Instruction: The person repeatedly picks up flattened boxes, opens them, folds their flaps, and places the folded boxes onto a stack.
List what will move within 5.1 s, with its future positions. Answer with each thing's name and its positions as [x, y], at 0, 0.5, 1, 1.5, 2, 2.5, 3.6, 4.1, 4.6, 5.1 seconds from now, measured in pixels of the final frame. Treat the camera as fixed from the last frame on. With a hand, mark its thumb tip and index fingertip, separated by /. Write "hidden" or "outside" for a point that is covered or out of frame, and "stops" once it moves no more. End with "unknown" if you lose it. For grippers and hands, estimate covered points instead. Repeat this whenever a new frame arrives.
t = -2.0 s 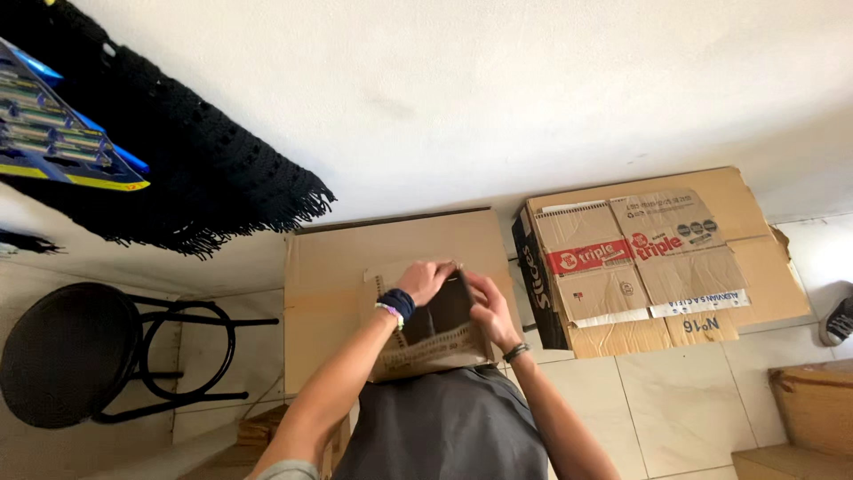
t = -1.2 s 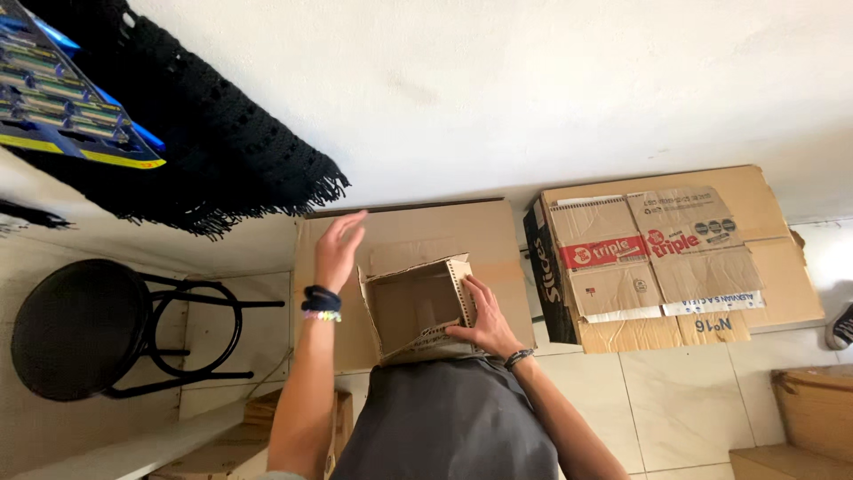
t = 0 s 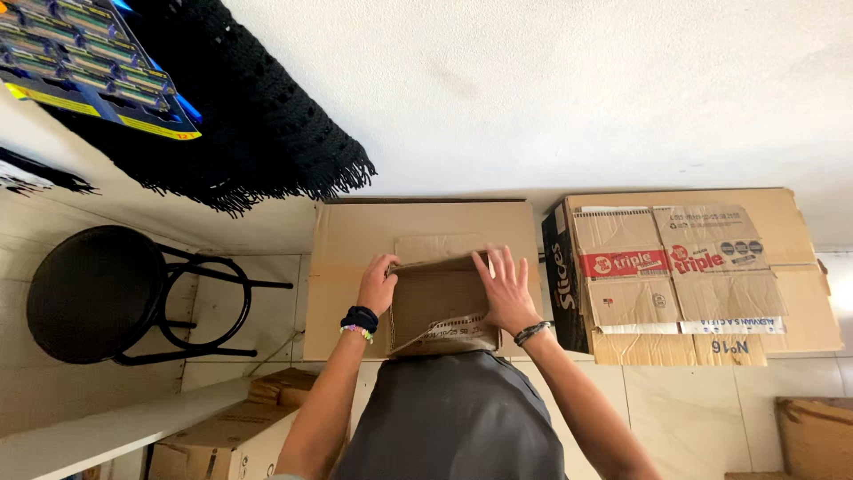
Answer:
small cardboard box with red 'triple' band: [443, 301] [446, 309] [447, 309] [453, 311] [458, 309] [458, 309] [454, 254] [445, 281] [444, 272] [463, 268]
left hand: [391, 276]/[399, 264] [391, 272]/[401, 274] [421, 265]/[430, 258] [468, 304]/[461, 263] [475, 279]/[471, 265] [477, 278]/[472, 270] [406, 288]/[375, 253] [401, 295]/[389, 296] [401, 284]/[381, 289] [400, 274]/[394, 282]
right hand: [488, 327]/[474, 252] [488, 329]/[486, 267] [472, 324]/[475, 295] [476, 292]/[501, 249] [504, 286]/[500, 266] [459, 346]/[459, 329] [543, 267]/[526, 254] [498, 304]/[496, 300] [506, 302]/[494, 297] [496, 296]/[527, 242]

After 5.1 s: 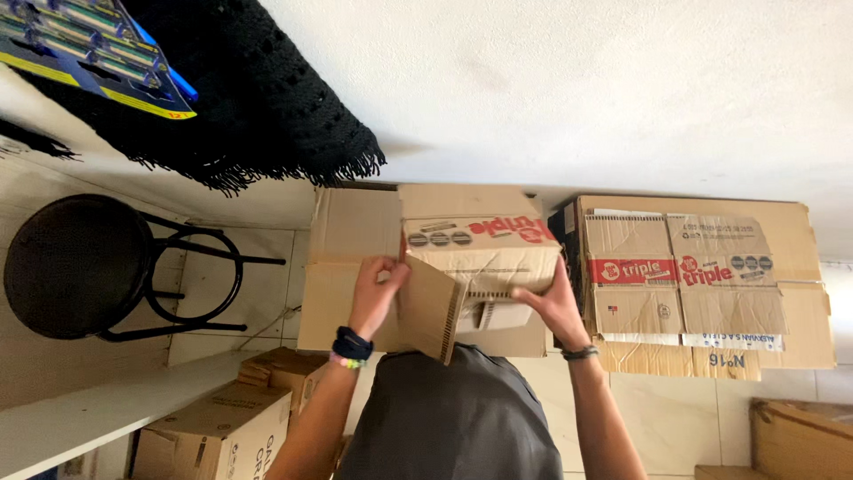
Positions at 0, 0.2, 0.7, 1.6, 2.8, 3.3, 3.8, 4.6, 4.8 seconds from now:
small cardboard box with red 'triple' band: [473, 264] [467, 276] [466, 280] [470, 272] [469, 277] [470, 283] [463, 285] [465, 262] [452, 275]
left hand: [407, 265]/[399, 272] [451, 284]/[397, 259] [462, 286]/[405, 245] [412, 272]/[409, 248] [476, 288]/[465, 228] [469, 255]/[461, 232] [470, 236]/[456, 230] [468, 298]/[442, 311] [465, 314]/[458, 340]
right hand: [506, 296]/[541, 241] [484, 275]/[548, 236] [477, 291]/[527, 244] [523, 287]/[511, 247] [476, 261]/[503, 215] [522, 250]/[518, 229] [488, 274]/[478, 248] [476, 255]/[503, 250] [464, 268]/[483, 245]

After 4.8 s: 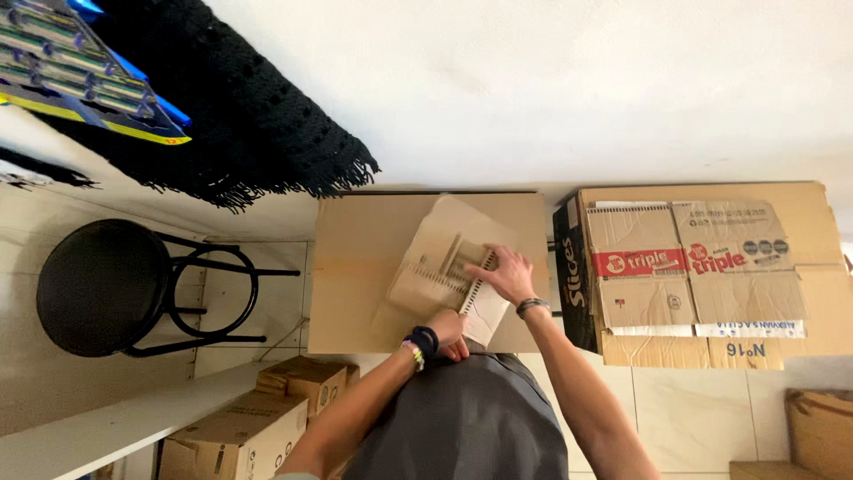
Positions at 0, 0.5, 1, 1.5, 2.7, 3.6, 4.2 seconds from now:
small cardboard box with red 'triple' band: [453, 277] [458, 279] [458, 277] [455, 273] [468, 264] [467, 278] [444, 287]
left hand: [470, 316]/[464, 343] [468, 289]/[482, 261] [489, 259]/[489, 248] [486, 249]/[479, 247] [394, 228]/[400, 224] [392, 283]/[406, 270] [459, 286]/[428, 242]
right hand: [463, 270]/[482, 246] [478, 274]/[503, 256] [486, 275]/[509, 252] [461, 290]/[475, 266] [561, 267]/[529, 267] [466, 368]/[462, 321] [430, 326]/[450, 324]

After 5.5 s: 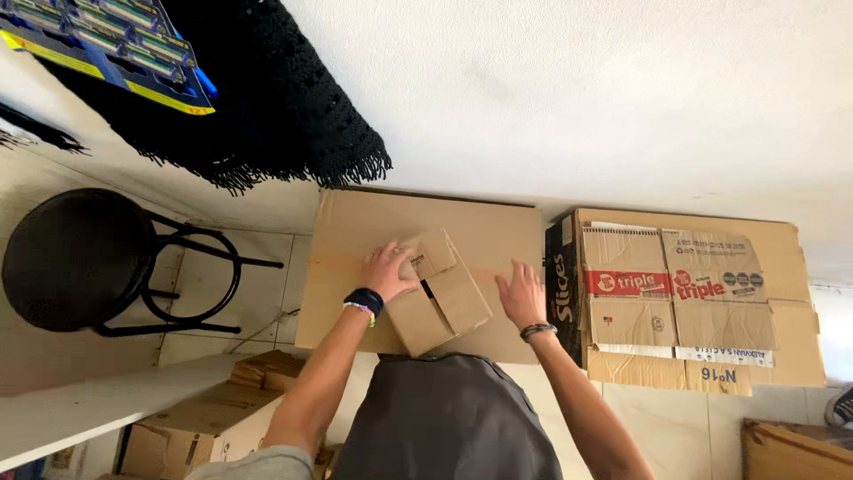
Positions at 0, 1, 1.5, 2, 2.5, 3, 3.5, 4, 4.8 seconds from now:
small cardboard box with red 'triple' band: [429, 291] [456, 303] [459, 301] [459, 303] [457, 297] [453, 300] [460, 253] [464, 241] [427, 276]
left hand: [420, 285]/[412, 251] [463, 295]/[458, 279] [473, 269]/[473, 257] [473, 255]/[467, 258] [464, 279]/[489, 266] [445, 254]/[449, 244] [418, 233]/[409, 238] [414, 225]/[407, 224] [436, 238]/[412, 228]
right hand: [495, 276]/[511, 259] [481, 277]/[499, 257] [491, 271]/[501, 254] [472, 296]/[484, 262] [461, 306]/[477, 280] [500, 290]/[515, 282] [503, 259]/[502, 256] [525, 254]/[505, 248] [438, 302]/[439, 310]

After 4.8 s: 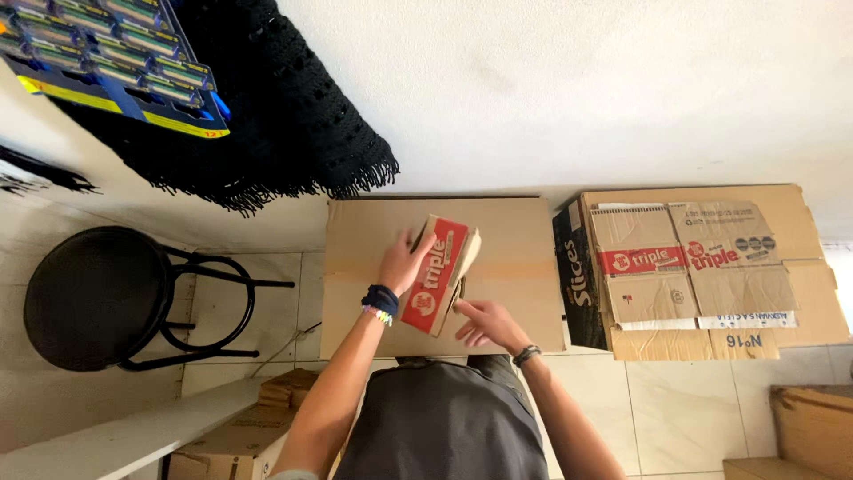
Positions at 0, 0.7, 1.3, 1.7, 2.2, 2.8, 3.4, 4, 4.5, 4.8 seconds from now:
small cardboard box with red 'triple' band: [439, 275] [450, 280] [483, 318] [425, 409] outside outside outside outside outside outside
left hand: [444, 236]/[418, 229] [380, 287]/[389, 283] [433, 358]/[431, 345] [399, 479]/[387, 457] outside outside outside outside outside outside
right hand: [453, 299]/[453, 308] [497, 308]/[489, 234] [504, 281]/[481, 258] [479, 381]/[418, 336] outside outside outside outside outside outside

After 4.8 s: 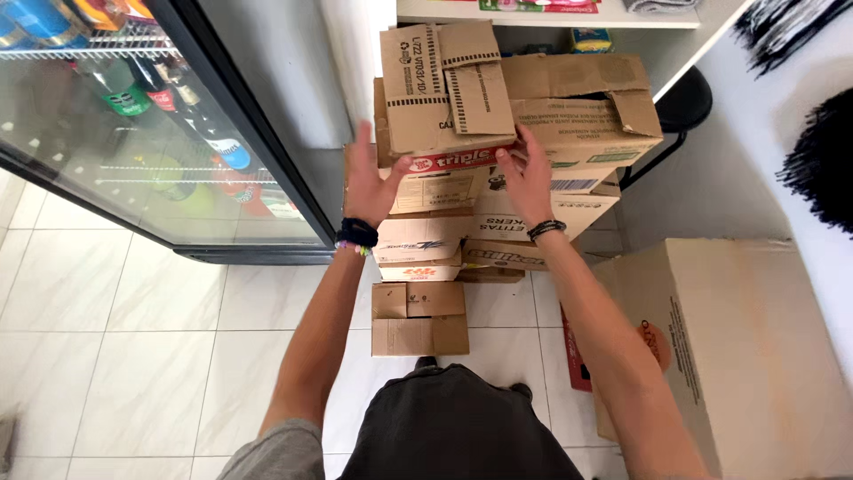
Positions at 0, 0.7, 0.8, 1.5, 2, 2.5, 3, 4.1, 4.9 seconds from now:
flattened cardboard box with red 'triple' band: outside outside outside outside outside outside outside [822, 428] outside
left hand: [410, 157]/[365, 120] [556, 295]/[537, 259] [580, 325]/[565, 287] outside outside outside outside [774, 308]/[742, 316] outside/[820, 308]
right hand: [498, 147]/[517, 124] [651, 317]/[680, 308] [681, 374]/[712, 373] outside outside outside outside outside outside

